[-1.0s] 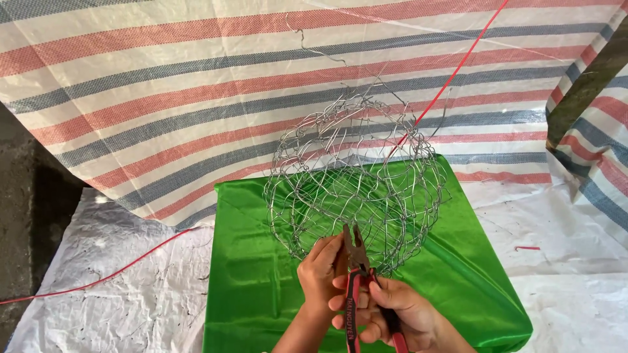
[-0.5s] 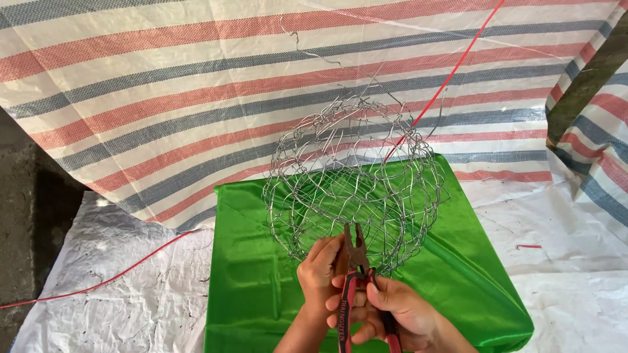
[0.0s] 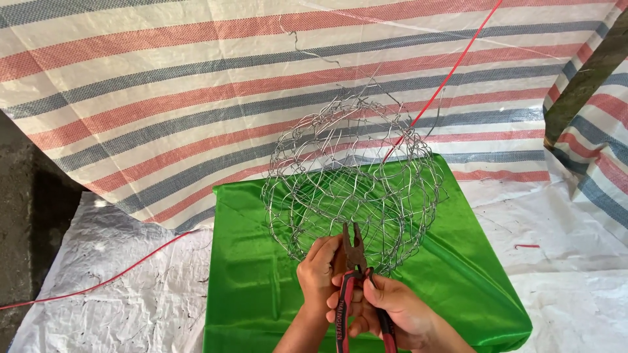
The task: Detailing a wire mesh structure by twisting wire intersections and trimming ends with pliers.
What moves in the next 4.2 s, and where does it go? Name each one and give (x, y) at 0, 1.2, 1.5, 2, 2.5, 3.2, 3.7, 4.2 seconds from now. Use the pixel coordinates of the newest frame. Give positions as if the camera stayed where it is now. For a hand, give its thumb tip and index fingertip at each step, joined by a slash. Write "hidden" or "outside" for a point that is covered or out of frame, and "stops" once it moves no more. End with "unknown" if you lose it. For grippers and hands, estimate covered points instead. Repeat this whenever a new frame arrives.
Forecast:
red and black pliers: (356, 275) (357, 275) (355, 275) (357, 275) (366, 256) stops
right hand: (366, 284)/(336, 282) (364, 278)/(342, 283) (364, 280)/(338, 280) (365, 279)/(341, 282) (378, 260)/(342, 257) stops

